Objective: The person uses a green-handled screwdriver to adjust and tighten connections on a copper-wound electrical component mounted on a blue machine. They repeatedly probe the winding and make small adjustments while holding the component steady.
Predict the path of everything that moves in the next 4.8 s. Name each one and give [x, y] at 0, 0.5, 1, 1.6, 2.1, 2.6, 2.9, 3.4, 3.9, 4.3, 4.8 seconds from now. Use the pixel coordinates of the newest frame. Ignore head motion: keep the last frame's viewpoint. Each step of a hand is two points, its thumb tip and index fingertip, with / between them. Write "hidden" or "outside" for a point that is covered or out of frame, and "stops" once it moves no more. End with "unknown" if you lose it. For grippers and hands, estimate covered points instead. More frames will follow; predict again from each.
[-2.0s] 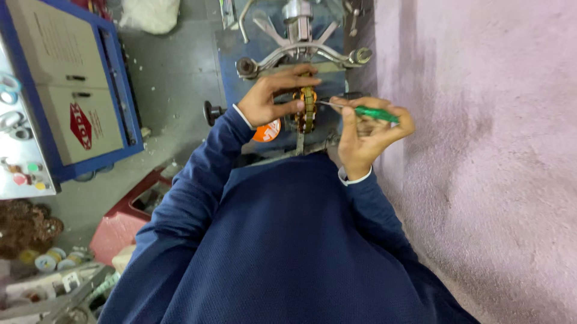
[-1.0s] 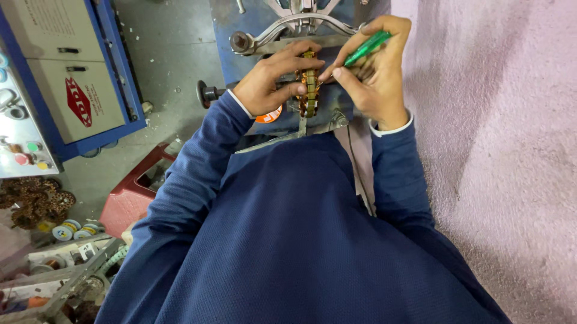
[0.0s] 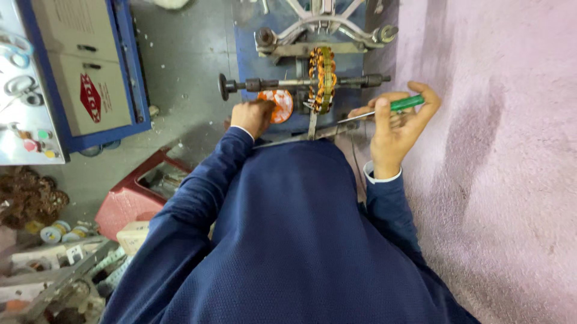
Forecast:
green-handled screwdriver: [389, 107] [341, 141] [356, 139] [343, 130] [352, 117] [346, 113] [349, 97] [360, 83] [358, 81] [381, 101] [387, 110]
copper-wound stator: [322, 80] [322, 80] [322, 80] [322, 80] [323, 95] stops
small white insulation piece: hidden hidden [326, 126] [330, 111] [333, 99] [332, 96] [329, 96] [329, 95] hidden hidden hidden
left hand: [270, 109]/[271, 106] [303, 130]/[305, 125] [321, 128]/[322, 120] [321, 125]/[322, 121] [315, 102]/[335, 78] [317, 101]/[334, 81] [317, 97]/[333, 80] [315, 108]/[333, 77] [316, 109]/[331, 76] [315, 108]/[332, 77] [319, 98]/[332, 68]
right hand: [382, 98]/[412, 85] [326, 131]/[326, 121] [334, 129]/[339, 123] [331, 122]/[334, 119] [337, 103]/[343, 97] [334, 101]/[338, 96] [333, 98]/[338, 93] [331, 96]/[335, 86] [328, 95]/[338, 85] [389, 99]/[404, 82] [368, 109]/[420, 99]

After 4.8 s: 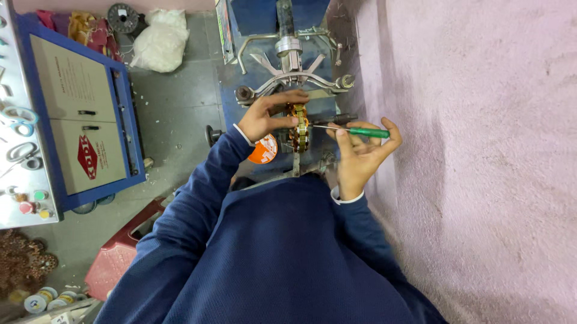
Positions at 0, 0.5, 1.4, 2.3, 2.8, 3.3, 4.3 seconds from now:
green-handled screwdriver: [356, 131] [341, 139] [335, 126] [342, 98] [375, 116] [347, 148] [335, 164]
left hand: [297, 125]/[306, 100] [300, 125]/[312, 96] [298, 133]/[311, 106] [298, 126]/[309, 106] [286, 138]/[284, 122] [264, 156]/[265, 150] [268, 160]/[267, 157]
right hand: [340, 131]/[382, 119] [325, 135]/[364, 131] [326, 126]/[353, 121] [326, 107]/[349, 82] [357, 114]/[389, 101] [338, 141]/[350, 122] [319, 158]/[313, 151]

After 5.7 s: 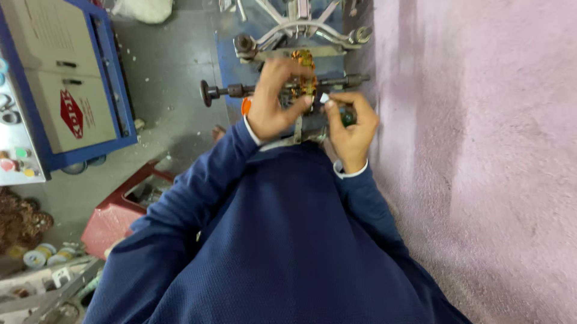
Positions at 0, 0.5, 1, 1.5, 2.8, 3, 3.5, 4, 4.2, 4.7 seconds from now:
green-handled screwdriver: [347, 117] [335, 113] [331, 110] [347, 108] [346, 110] [343, 108] [332, 105] [345, 82] [343, 76] [357, 97]
copper-wound stator: [304, 76] [302, 93] [301, 93] [300, 94] [305, 91] [305, 92] [304, 92] [300, 94] stops
small white insulation piece: [325, 98] [314, 93] [312, 92] [323, 88] [322, 91] [316, 88] [314, 90] [313, 95] [308, 97] hidden
left hand: [307, 104]/[307, 80] [300, 99]/[314, 77] [301, 94]/[314, 76] [304, 99]/[312, 78] [303, 88]/[313, 78] [303, 88]/[314, 78] [304, 92]/[315, 79] [299, 108]/[312, 72] [299, 105]/[312, 71] [302, 91]/[309, 60]
right hand: [326, 103]/[331, 97] [317, 98]/[322, 91] [316, 97]/[318, 90] [325, 92]/[329, 89] [324, 95]/[332, 88] [321, 93]/[326, 87] [317, 95]/[319, 88] [316, 96]/[318, 87] [314, 93]/[318, 84] [355, 90]/[369, 71]

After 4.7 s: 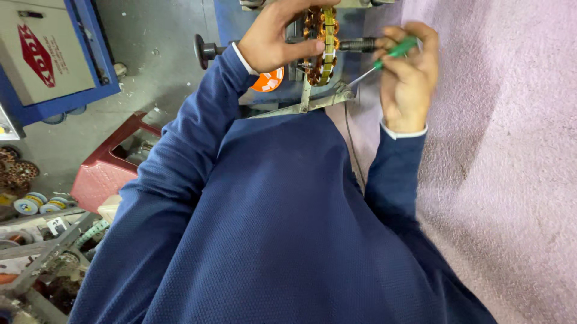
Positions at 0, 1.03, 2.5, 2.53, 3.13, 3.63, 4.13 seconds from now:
green-handled screwdriver: [386, 59] [382, 80] hidden hidden hidden outside [380, 89]
copper-wound stator: [322, 47] [326, 52] [315, 60] [315, 60] [316, 54] [317, 58] [322, 59]
left hand: [322, 47]/[335, 5] [326, 49]/[342, 14] [319, 61]/[334, 24] [319, 61]/[334, 24] [321, 54]/[336, 18] [316, 58]/[336, 26] [317, 63]/[336, 33]
right hand: [385, 51]/[406, 25] [363, 70]/[417, 77] unknown

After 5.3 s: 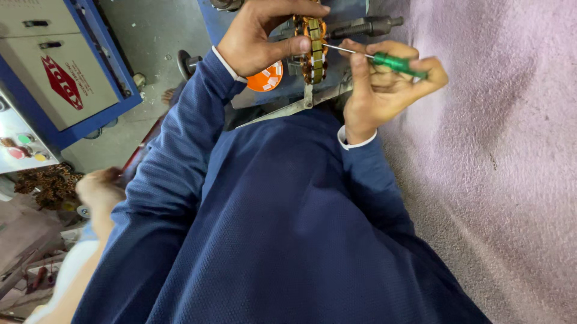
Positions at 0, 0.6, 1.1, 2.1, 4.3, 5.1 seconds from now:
green-handled screwdriver: [383, 59] [389, 65] [384, 31] [358, 36] [356, 76] [342, 57]
right hand: [359, 53]/[412, 60] [360, 55]/[422, 49] [356, 32]/outside [327, 34]/[334, 32] [331, 49]/[336, 42] [323, 49]/[323, 42]

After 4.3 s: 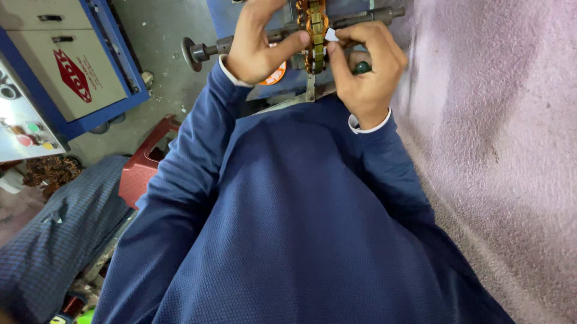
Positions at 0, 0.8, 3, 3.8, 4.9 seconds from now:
green-handled screwdriver: [362, 67] [349, 49] [378, 79] [395, 40] [379, 27]
copper-wound stator: hidden [311, 40] [324, 43] hidden [318, 43]
right hand: [338, 41]/[343, 35] [330, 43]/[330, 35] [361, 64]/[400, 89] [365, 35]/[434, 23] [354, 29]/[411, 0]

